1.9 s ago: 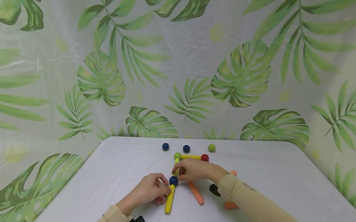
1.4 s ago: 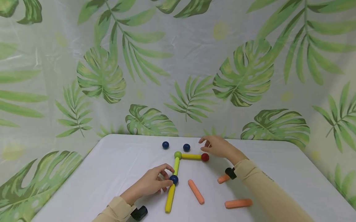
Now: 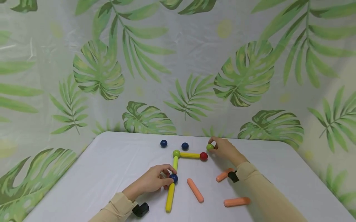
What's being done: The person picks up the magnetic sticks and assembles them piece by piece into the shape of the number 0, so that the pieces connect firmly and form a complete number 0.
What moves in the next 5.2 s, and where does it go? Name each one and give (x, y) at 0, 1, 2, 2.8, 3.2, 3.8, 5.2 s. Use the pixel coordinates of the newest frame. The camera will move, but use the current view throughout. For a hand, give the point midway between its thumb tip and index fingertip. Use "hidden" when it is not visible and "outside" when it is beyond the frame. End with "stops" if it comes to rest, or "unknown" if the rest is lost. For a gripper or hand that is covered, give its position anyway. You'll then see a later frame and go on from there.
green magnetic ball: (210, 147) (199, 180) (182, 217) (172, 219) (170, 218) (168, 219) (172, 218)
right hand: (211, 147) (199, 181) (184, 216) (174, 219) (173, 219) (170, 220) (179, 211)

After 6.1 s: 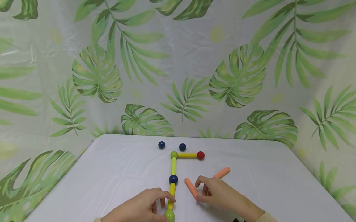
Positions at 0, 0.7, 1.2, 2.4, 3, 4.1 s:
green magnetic ball: (169, 216) (167, 215) (165, 215) stops
orange magnetic stick: (192, 189) (193, 189) (191, 192) (188, 210) (185, 214) (183, 214)
right hand: (198, 193) (199, 196) (201, 196) (201, 210) (199, 215) (196, 213)

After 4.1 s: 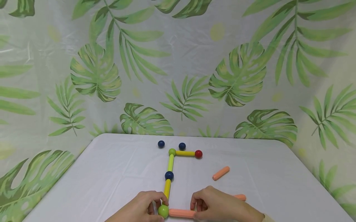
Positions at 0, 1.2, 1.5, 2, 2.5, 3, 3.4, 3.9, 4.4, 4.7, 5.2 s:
dark blue magnetic ball: (182, 146) (182, 146) (182, 146) (181, 146) (182, 146) (182, 145) (182, 146) (183, 145) (188, 144) (192, 146) (198, 157)
right hand: (196, 213) (187, 149) (186, 144) (185, 142) (184, 143) (183, 145) (183, 145) (184, 144) (188, 144) (193, 146) (199, 157)

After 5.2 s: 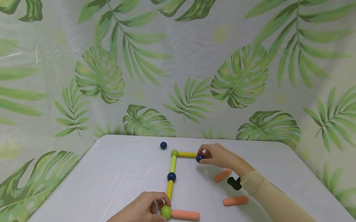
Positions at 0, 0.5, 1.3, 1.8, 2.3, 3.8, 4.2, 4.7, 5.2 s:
dark blue magnetic ball: (200, 158) (202, 171) (208, 193) (209, 206) (209, 214) (206, 216) stops
left hand: (171, 212) (171, 212) (171, 212) (171, 212) (171, 212) (172, 212) (171, 212) (175, 209) (188, 209)
right hand: (201, 159) (203, 171) (209, 194) (210, 206) (210, 213) (207, 215) (213, 208) (237, 195) (237, 197)

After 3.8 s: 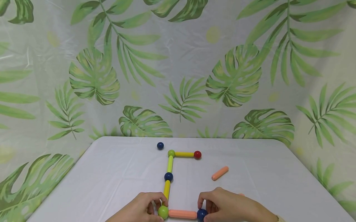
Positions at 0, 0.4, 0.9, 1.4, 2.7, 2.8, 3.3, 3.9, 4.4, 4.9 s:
orange magnetic stick: (241, 195) (241, 195) (241, 195) (236, 197) (224, 192) (219, 190) (209, 189) (205, 190) (205, 191) (204, 192)
left hand: (169, 212) (169, 212) (172, 208) (185, 208) (187, 213) stops
right hand: (204, 214) (210, 206) (233, 192) (233, 194) (222, 192) (219, 189) (209, 188) (206, 189) stops

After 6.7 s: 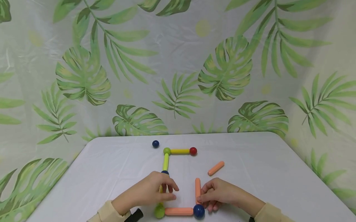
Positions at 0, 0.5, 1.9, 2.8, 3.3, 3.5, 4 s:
dark blue magnetic ball: (156, 144) (156, 144) (156, 143) (164, 140) (177, 146) (183, 150) (190, 161)
left hand: (179, 193) (162, 151) (162, 142) (168, 140) (181, 146) (186, 151) (193, 161)

